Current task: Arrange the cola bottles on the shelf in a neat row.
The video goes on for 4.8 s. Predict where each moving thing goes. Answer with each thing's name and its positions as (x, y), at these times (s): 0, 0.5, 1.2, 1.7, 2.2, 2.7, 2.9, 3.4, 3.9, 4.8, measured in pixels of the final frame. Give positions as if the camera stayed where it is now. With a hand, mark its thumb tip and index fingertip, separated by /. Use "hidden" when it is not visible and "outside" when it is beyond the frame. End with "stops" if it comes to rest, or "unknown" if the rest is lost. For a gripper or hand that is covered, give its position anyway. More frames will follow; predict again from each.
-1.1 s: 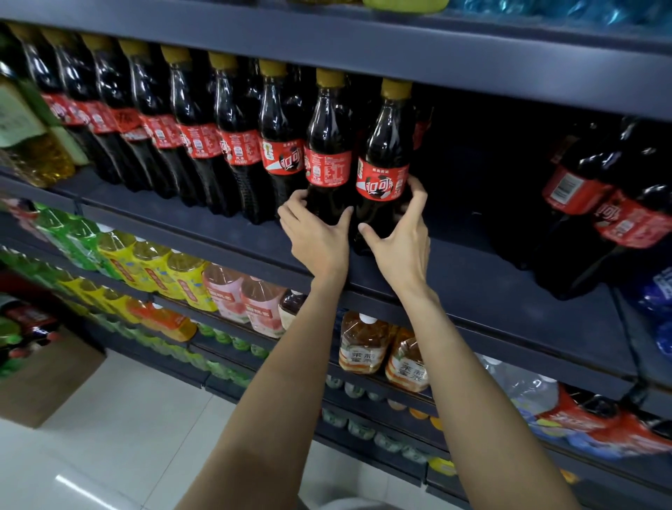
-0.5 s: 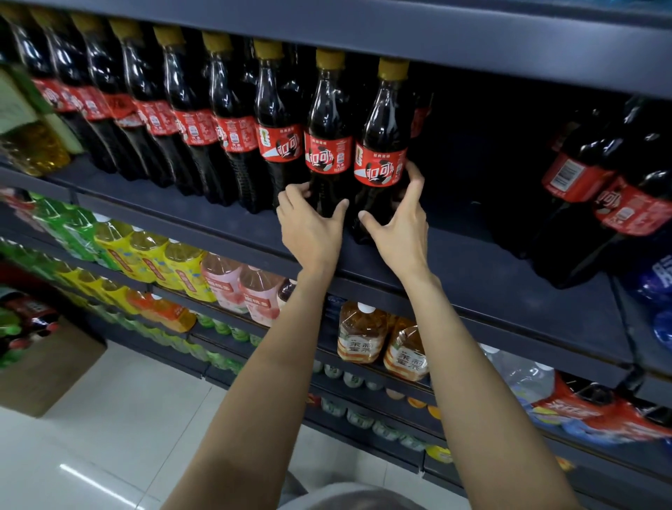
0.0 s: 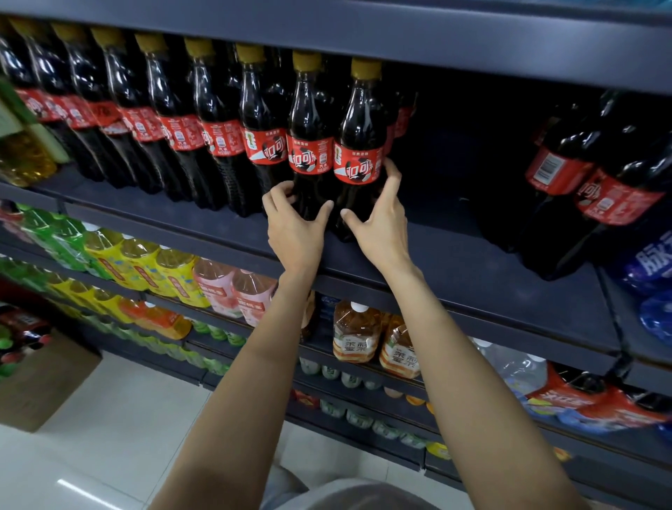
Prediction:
cola bottle with yellow cap: (555, 174) (555, 174) (552, 173) (454, 177) (444, 176) (413, 181) (420, 182) (410, 175) (413, 176) (360, 158)
cola bottle with yellow cap: (613, 200) (613, 200) (613, 200) (560, 198) (498, 181) (458, 142) (451, 128) (444, 113) (443, 114) (434, 127)
left hand: (329, 199)/(293, 186) (326, 210)/(294, 186) (553, 216)/(523, 145) (450, 220)/(429, 164) (472, 205)/(412, 159) (426, 207)/(374, 159) (437, 216)/(390, 164) (422, 215)/(375, 172) (420, 217)/(375, 175) (370, 203)/(334, 159)
right hand: (344, 212)/(383, 158) (341, 215)/(380, 164) (571, 230)/(668, 212) (519, 228)/(589, 197) (463, 216)/(530, 172) (440, 181)/(481, 140) (436, 166)/(470, 126) (430, 159)/(445, 110) (427, 174)/(442, 121) (424, 160)/(451, 123)

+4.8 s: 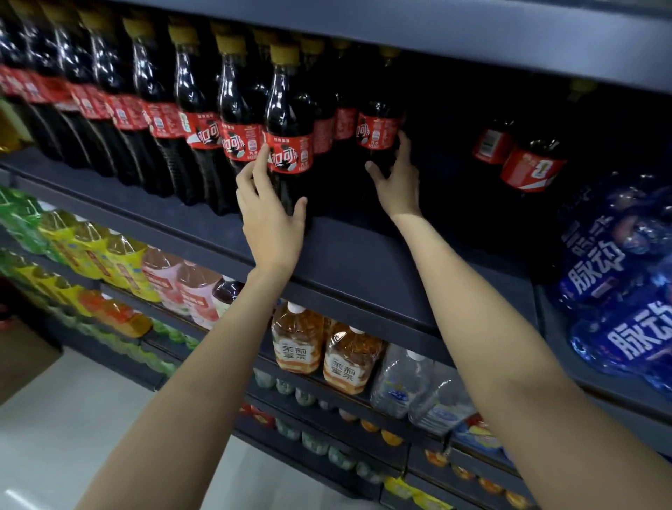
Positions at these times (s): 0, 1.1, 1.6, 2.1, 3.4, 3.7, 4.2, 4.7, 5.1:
cola bottle with yellow cap: (377, 131) (393, 127) stops
cola bottle with yellow cap: (492, 146) (491, 146) (433, 169) (359, 147) (371, 131) stops
cola bottle with yellow cap: (531, 170) (530, 168) (548, 207) (458, 195) (336, 165) stops
left hand: (303, 197)/(262, 146) (485, 185)/(462, 137) (435, 205)/(402, 148) (374, 179)/(332, 138) (302, 197)/(271, 138) (295, 197)/(270, 137) (293, 198)/(268, 140) (320, 217)/(277, 155) (341, 218)/(301, 168)
right hand: (368, 164)/(398, 131) (487, 197)/(565, 163) (493, 240)/(591, 197) (417, 233)/(499, 183) (306, 209)/(365, 168) (320, 214)/(362, 174) (301, 203)/(366, 171) (332, 219)/(383, 160) (359, 222)/(398, 162)

